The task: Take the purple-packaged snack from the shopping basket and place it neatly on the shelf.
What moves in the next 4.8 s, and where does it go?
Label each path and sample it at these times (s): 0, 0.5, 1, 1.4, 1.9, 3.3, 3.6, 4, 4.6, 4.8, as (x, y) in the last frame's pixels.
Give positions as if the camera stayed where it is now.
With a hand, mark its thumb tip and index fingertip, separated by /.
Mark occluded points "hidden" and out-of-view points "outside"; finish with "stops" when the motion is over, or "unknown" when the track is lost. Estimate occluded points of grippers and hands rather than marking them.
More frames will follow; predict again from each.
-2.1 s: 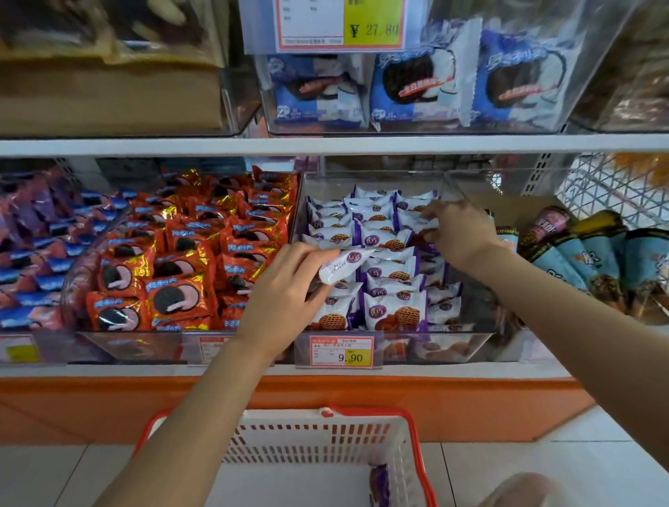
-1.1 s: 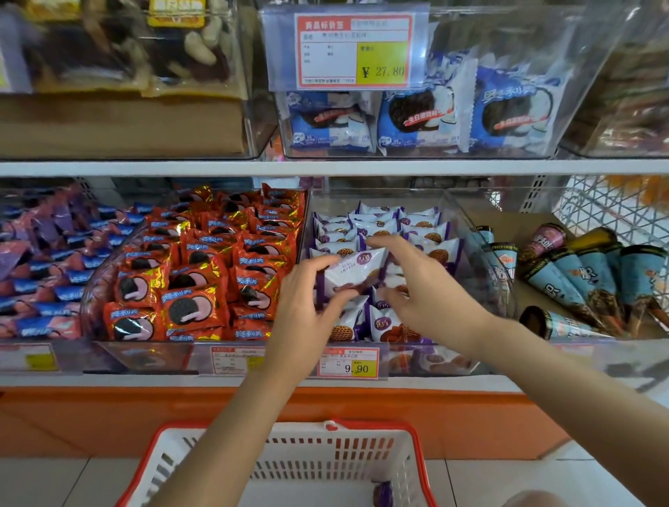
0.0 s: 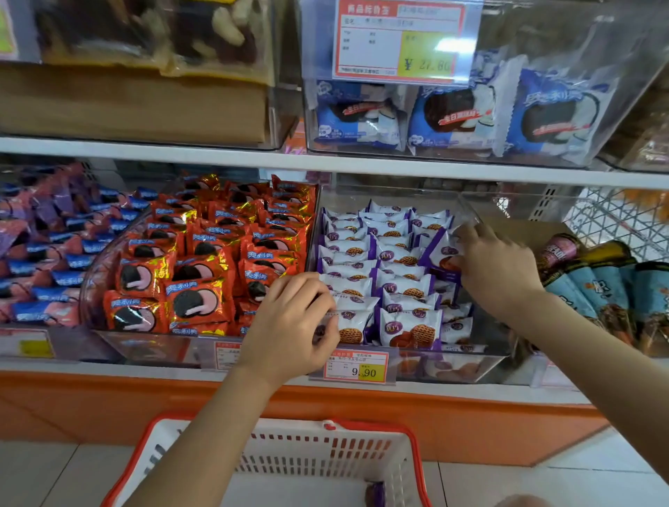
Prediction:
purple and white snack packet: (447, 255) (447, 258) (443, 264) (446, 269) (451, 266) stops
purple and white snack packet: hidden hidden hidden hidden hidden outside outside outside outside (334, 506)
purple and white snack packet: hidden hidden hidden hidden hidden outside outside outside (270, 484) (296, 486)
left hand: (333, 310)/(327, 308) (332, 310)/(326, 309) (331, 310)/(325, 308) (331, 311)/(326, 309) (320, 331)/(333, 314) outside outside outside/(239, 503) (285, 485)/(264, 481) (310, 493)/(289, 466)
right hand: (458, 253)/(462, 224) (469, 263)/(463, 232) (467, 268)/(442, 243) (466, 270)/(440, 237) (417, 363)/(399, 350) outside outside outside/(312, 499) outside/(304, 489) (323, 502)/(323, 476)

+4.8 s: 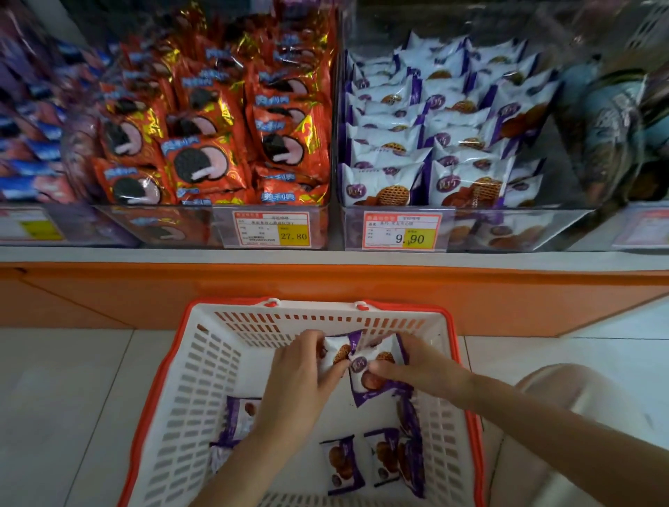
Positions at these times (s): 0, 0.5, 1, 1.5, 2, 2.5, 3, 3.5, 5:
purple and white snack packet: (377, 368) (421, 292) (540, 210) (528, 111) (515, 122) (509, 130) (519, 129) (573, 93) (573, 93)
purple and white snack packet: (337, 353) (385, 240) (388, 235) (388, 231) (389, 233) (386, 233) (384, 199) (483, 160) (528, 141)
left hand: (351, 358)/(328, 337) (390, 247)/(370, 210) (395, 241)/(374, 204) (396, 230)/(369, 214) (397, 231)/(372, 209) (396, 231)/(369, 207) (396, 196)/(373, 185) (494, 160)/(455, 109) (446, 199)/(436, 169)
right hand: (365, 365)/(362, 345) (410, 306)/(406, 269) (511, 239)/(512, 188) (515, 130)/(533, 93) (525, 127)/(522, 88) (551, 129)/(540, 71) (554, 125)/(539, 76) (521, 162)/(476, 157) (524, 150)/(538, 111)

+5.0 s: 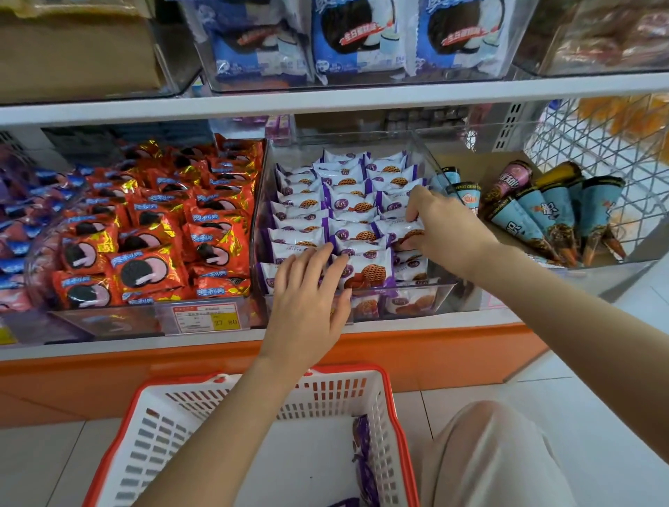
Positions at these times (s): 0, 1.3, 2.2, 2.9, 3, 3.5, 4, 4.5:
purple and white snack packet: hidden hidden outside outside (303, 501) (303, 499) (297, 439) (292, 398)
purple and white snack packet: hidden hidden hidden outside outside (253, 505) (258, 423) (255, 357)
left hand: (345, 283)/(340, 258) (328, 299)/(341, 265) (203, 504)/(215, 460) outside/(228, 474) outside/(228, 480) outside/(247, 485) (263, 434)/(250, 419) (262, 370)/(250, 346)
right hand: (405, 239)/(408, 212) (404, 306)/(398, 276) (322, 472)/(296, 454) outside/(298, 481) (316, 500)/(304, 463) (310, 501)/(317, 475) (304, 441)/(312, 419) (309, 403)/(305, 377)

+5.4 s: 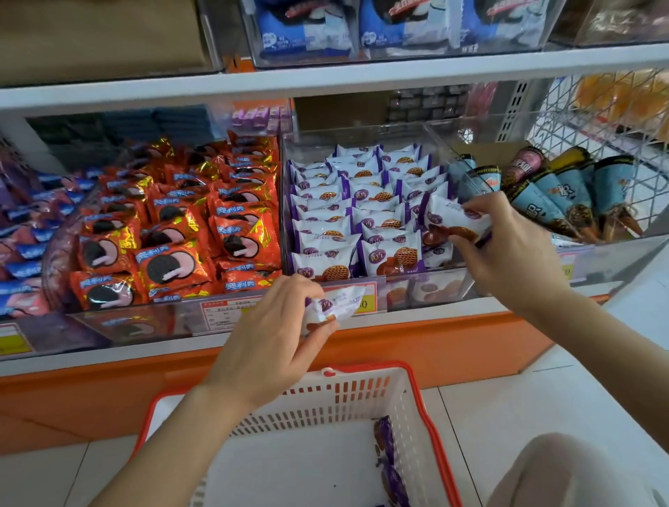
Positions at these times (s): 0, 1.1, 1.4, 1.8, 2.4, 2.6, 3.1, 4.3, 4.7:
purple and white snack packet: (455, 221) (450, 251) stops
purple and white snack packet: (334, 307) (362, 321) (385, 309) (402, 288) (416, 295) (410, 289) (434, 272) (459, 250) (452, 253)
left hand: (337, 320)/(325, 295) (367, 327)/(355, 295) (398, 318)/(387, 285) (425, 298)/(397, 249) (440, 324)/(412, 273) (413, 311)/(408, 263) (432, 291)/(400, 233) (378, 303)/(373, 269) (381, 306)/(373, 268)
right hand: (450, 240)/(466, 211) (460, 232)/(438, 205) (466, 224)/(440, 197) (394, 306)/(382, 252) (443, 284)/(417, 278) (442, 294)/(428, 247) (430, 274)/(436, 245) (465, 245)/(447, 218) (466, 253)/(439, 240)

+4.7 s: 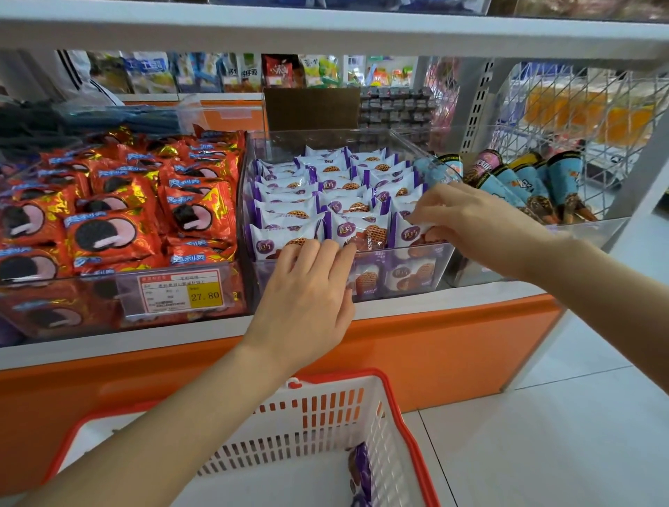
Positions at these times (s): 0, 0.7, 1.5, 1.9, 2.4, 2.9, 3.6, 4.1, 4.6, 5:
purple and white snack packet: hidden outside outside outside (345, 501) (325, 483) (311, 481) (321, 410) (323, 331) (325, 193)
purple and white snack packet: (360, 467) (360, 467) (360, 467) (360, 467) (321, 491) (294, 501) (281, 454) (266, 411) (246, 298) (209, 165)
left hand: (347, 282)/(339, 248) (321, 363)/(326, 329) outside/(241, 486) outside/(250, 489) (303, 488)/(334, 456) outside (290, 457)/(284, 431) (272, 409)/(267, 394) (259, 314)/(256, 272) (239, 190)/(213, 150)
right hand: (434, 234)/(406, 221) (402, 283)/(394, 269) (332, 501)/(331, 445) outside/(293, 484) outside/(346, 490) (330, 484)/(326, 461) (297, 478)/(301, 437) (317, 419)/(318, 397) (326, 348)/(315, 315) (327, 211)/(323, 174)

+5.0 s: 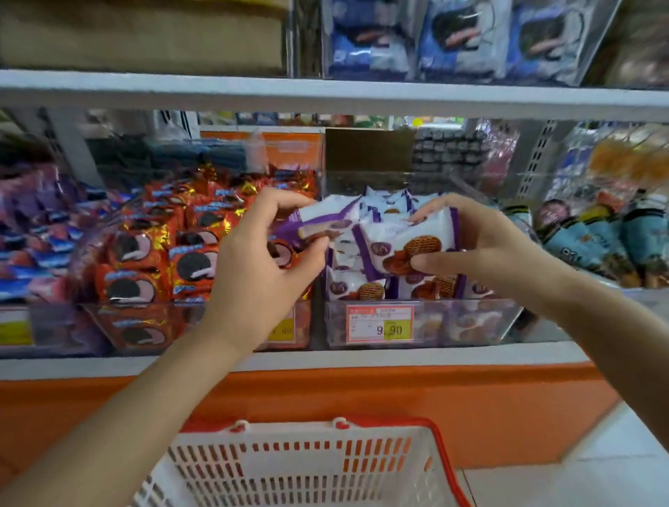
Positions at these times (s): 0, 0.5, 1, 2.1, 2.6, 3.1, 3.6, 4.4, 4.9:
purple and white snack packet: (410, 246) (396, 199) (352, 179) (335, 182) (330, 179) (325, 176) hidden hidden hidden
purple and white snack packet: (319, 220) (274, 180) (277, 165) (278, 168) (299, 145) (365, 173) (342, 185) stops
left hand: (332, 239)/(319, 204) (278, 192)/(258, 170) (279, 172)/(261, 150) (277, 173)/(262, 151) (301, 149)/(291, 133) (323, 203)/(326, 207) (319, 205)/(326, 206) (330, 191)/(324, 215) (329, 268)/(334, 255)
right hand: (409, 262)/(407, 226) (389, 199)/(408, 188) (353, 182)/(372, 173) (350, 182)/(348, 145) (302, 166)/(302, 150) (360, 171)/(373, 163) (348, 183)/(364, 161) (370, 194)/(353, 177) (378, 251)/(371, 237)

